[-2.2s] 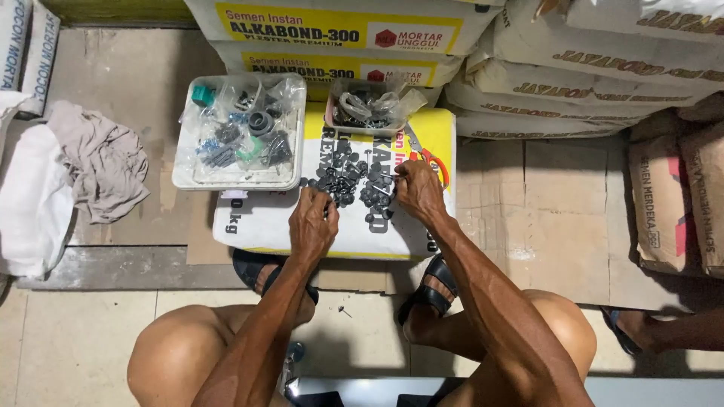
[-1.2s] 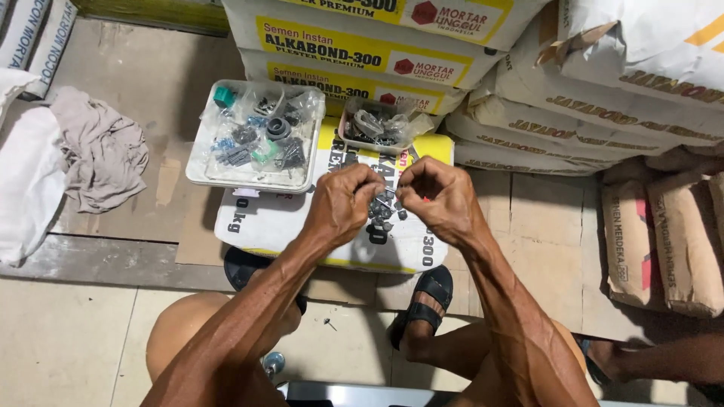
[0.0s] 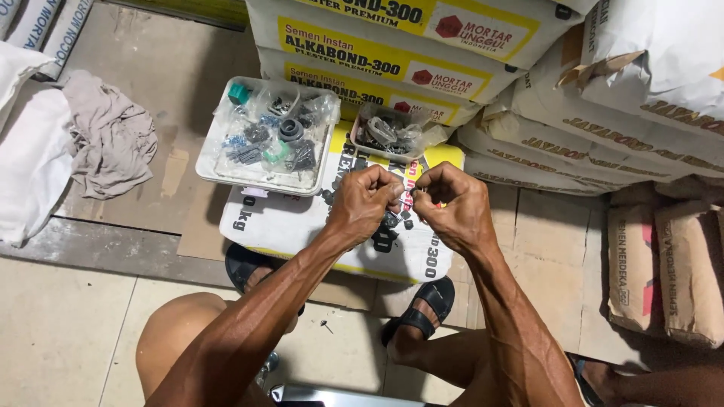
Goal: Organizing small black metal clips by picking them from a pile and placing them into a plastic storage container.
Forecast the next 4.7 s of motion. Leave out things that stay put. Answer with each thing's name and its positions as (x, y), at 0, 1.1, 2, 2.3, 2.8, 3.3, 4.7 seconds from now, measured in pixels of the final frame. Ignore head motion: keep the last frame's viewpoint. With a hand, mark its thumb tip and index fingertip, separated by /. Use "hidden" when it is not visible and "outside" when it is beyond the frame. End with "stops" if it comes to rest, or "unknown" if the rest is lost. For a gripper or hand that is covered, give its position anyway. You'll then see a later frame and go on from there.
black-headed metal nail: (411, 190) (408, 206) hidden hidden hidden hidden hidden
left hand: (398, 186)/(401, 189) (365, 202)/(366, 198) (340, 215)/(340, 216) (346, 215)/(348, 217) (389, 189)/(397, 192) (393, 195)/(397, 202) (352, 211)/(354, 210)
right hand: (419, 195)/(419, 185) (414, 201)/(414, 199) (366, 210)/(371, 204) (371, 216)/(377, 210) (414, 200)/(415, 193) (404, 201)/(402, 199) (415, 193)/(416, 195)

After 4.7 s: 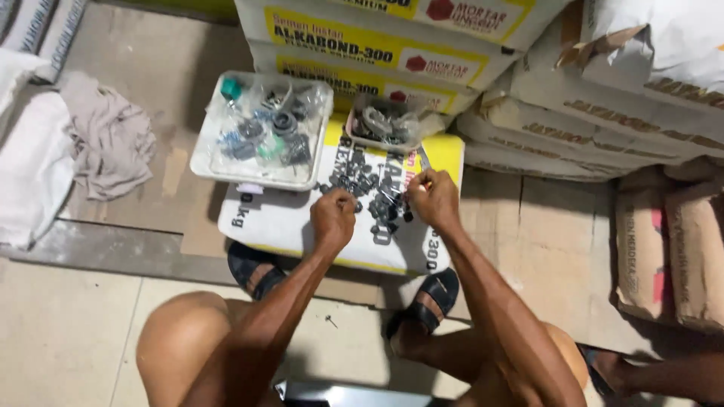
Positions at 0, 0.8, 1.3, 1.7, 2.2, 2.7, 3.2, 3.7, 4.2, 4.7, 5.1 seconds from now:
black-headed metal nail: hidden hidden (402, 176) (406, 183) (421, 175) (420, 189) (410, 206) (410, 205) hidden hidden hidden
left hand: (350, 203)/(353, 203) (356, 196)/(358, 192) (387, 179)/(389, 180) (395, 184)/(398, 188) (419, 178)/(407, 153) (412, 184)/(409, 184) (404, 193)/(401, 197) (381, 193)/(378, 197) (364, 206)/(365, 202) (357, 207)/(357, 202) (388, 198)/(383, 197)
right hand: (414, 183)/(414, 185) (376, 189)/(374, 183) (411, 182)/(407, 168) (412, 185)/(411, 177) (424, 178)/(430, 168) (417, 198)/(420, 180) (416, 210)/(416, 202) (417, 206)/(419, 200) (408, 209)/(410, 203) (401, 210)/(400, 208) (392, 205)/(387, 192)

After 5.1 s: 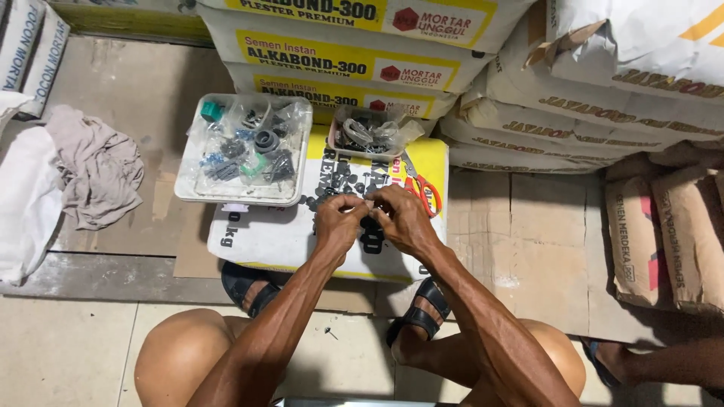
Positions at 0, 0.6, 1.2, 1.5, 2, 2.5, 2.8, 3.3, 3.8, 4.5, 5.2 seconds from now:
black-headed metal nail: (371, 205) (382, 204) (393, 187) (378, 200) (405, 207) hidden hidden hidden hidden hidden hidden
black-headed metal nail: hidden hidden hidden hidden hidden hidden hidden (374, 213) (385, 198) (398, 200) (402, 206)
left hand: (371, 207)/(366, 206) (368, 201)/(373, 203) (376, 176)/(354, 175) (371, 196)/(374, 196) (346, 215)/(350, 215) (327, 214)/(326, 206) (335, 217)/(336, 215) (375, 205)/(372, 206) (370, 200)/(379, 203) (385, 202)/(392, 206) (393, 201)/(395, 210)
right hand: (374, 214)/(368, 201) (393, 213)/(390, 201) (386, 191)/(390, 177) (380, 207)/(380, 198) (409, 218)/(412, 210) (394, 218)/(392, 213) (395, 217)/(397, 213) (377, 217)/(373, 209) (390, 206)/(388, 190) (401, 211)/(396, 201) (403, 216)/(403, 207)

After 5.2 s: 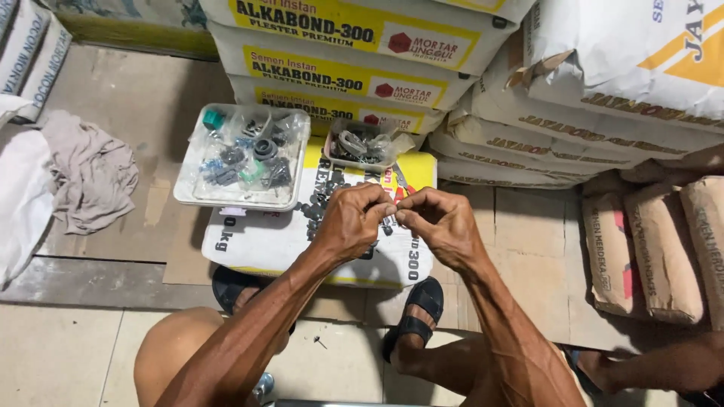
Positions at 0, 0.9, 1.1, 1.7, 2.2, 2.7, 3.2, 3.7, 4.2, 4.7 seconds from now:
black-headed metal nail: (397, 209) (385, 201) (390, 215) (390, 230) hidden hidden hidden hidden hidden hidden
black-headed metal nail: hidden hidden hidden hidden hidden (396, 212) (388, 200) (385, 199) (379, 211) (385, 196)
left hand: (389, 205)/(390, 213) (373, 203)/(379, 205) (380, 211)/(382, 211) (339, 221)/(340, 229) (331, 215)/(335, 213) (337, 216)/(342, 212) (348, 203)/(358, 200) (364, 201)/(370, 206) (371, 209)/(374, 216) (368, 200)/(373, 207)
right hand: (398, 219)/(398, 210) (395, 208)/(385, 207) (400, 221)/(401, 219) (397, 225)/(399, 225) (397, 219)/(398, 220) (399, 215)/(400, 220) (393, 205)/(388, 203) (393, 206)/(392, 195) (385, 214)/(384, 204) (393, 202)/(384, 189)

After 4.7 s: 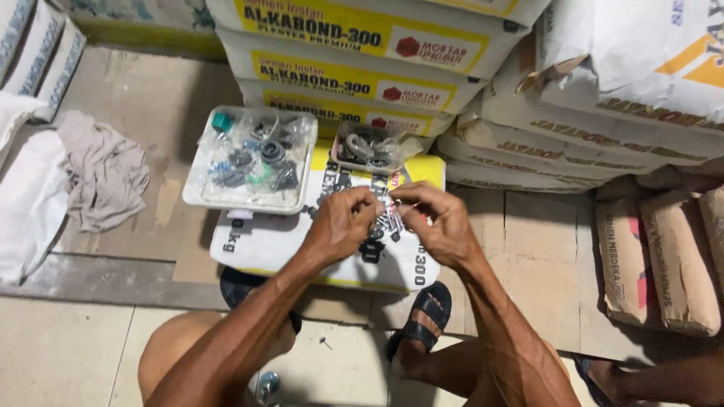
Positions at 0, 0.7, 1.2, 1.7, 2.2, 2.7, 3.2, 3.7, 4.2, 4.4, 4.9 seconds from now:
black-headed metal nail: (390, 202) (389, 214) (395, 214) (402, 217) (399, 214) (440, 199) (397, 225) hidden hidden hidden hidden
left hand: (374, 206)/(379, 213) (379, 212)/(381, 221) (389, 214)/(391, 219) (399, 217)/(397, 214) (396, 213)/(390, 211) (376, 209)/(366, 208) (356, 223)/(353, 226) (332, 209)/(330, 199) (358, 204)/(361, 205) (389, 204)/(389, 203) (381, 196)/(390, 197)
right hand: (399, 208)/(390, 195) (399, 216)/(397, 212) (402, 214)/(398, 211) (402, 219)/(407, 212) (405, 210)/(404, 206) (454, 191)/(452, 194) (401, 226)/(398, 219) (400, 226)/(394, 224) (402, 216)/(396, 198) (397, 208)/(392, 195) (411, 198)/(408, 184)

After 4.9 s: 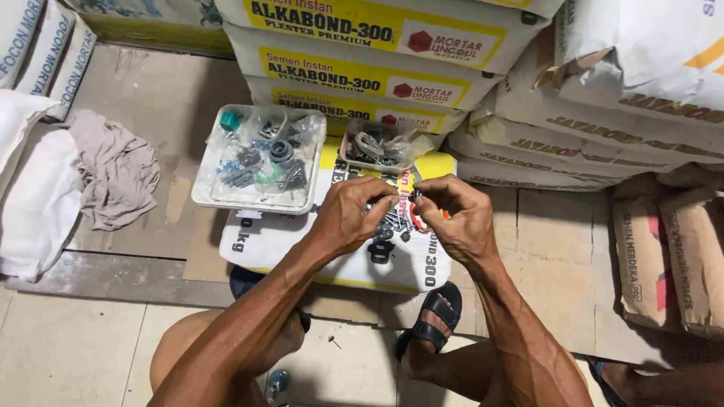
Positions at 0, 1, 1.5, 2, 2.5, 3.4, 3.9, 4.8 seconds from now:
black-headed metal nail: (407, 196) (398, 201) (404, 223) (400, 224) hidden hidden hidden hidden
left hand: (390, 197)/(399, 198) (393, 202)/(398, 198) (354, 193)/(358, 195) (361, 217)/(359, 219) (364, 183)/(356, 206) (364, 201)/(367, 200) (365, 206)/(360, 205) (359, 201)/(355, 198)
right hand: (421, 200)/(418, 185) (398, 206)/(402, 203) (408, 230)/(414, 224) (409, 229)/(408, 224) (378, 236)/(377, 230) (396, 213)/(393, 208) (392, 225)/(394, 219) (394, 221)/(395, 218)

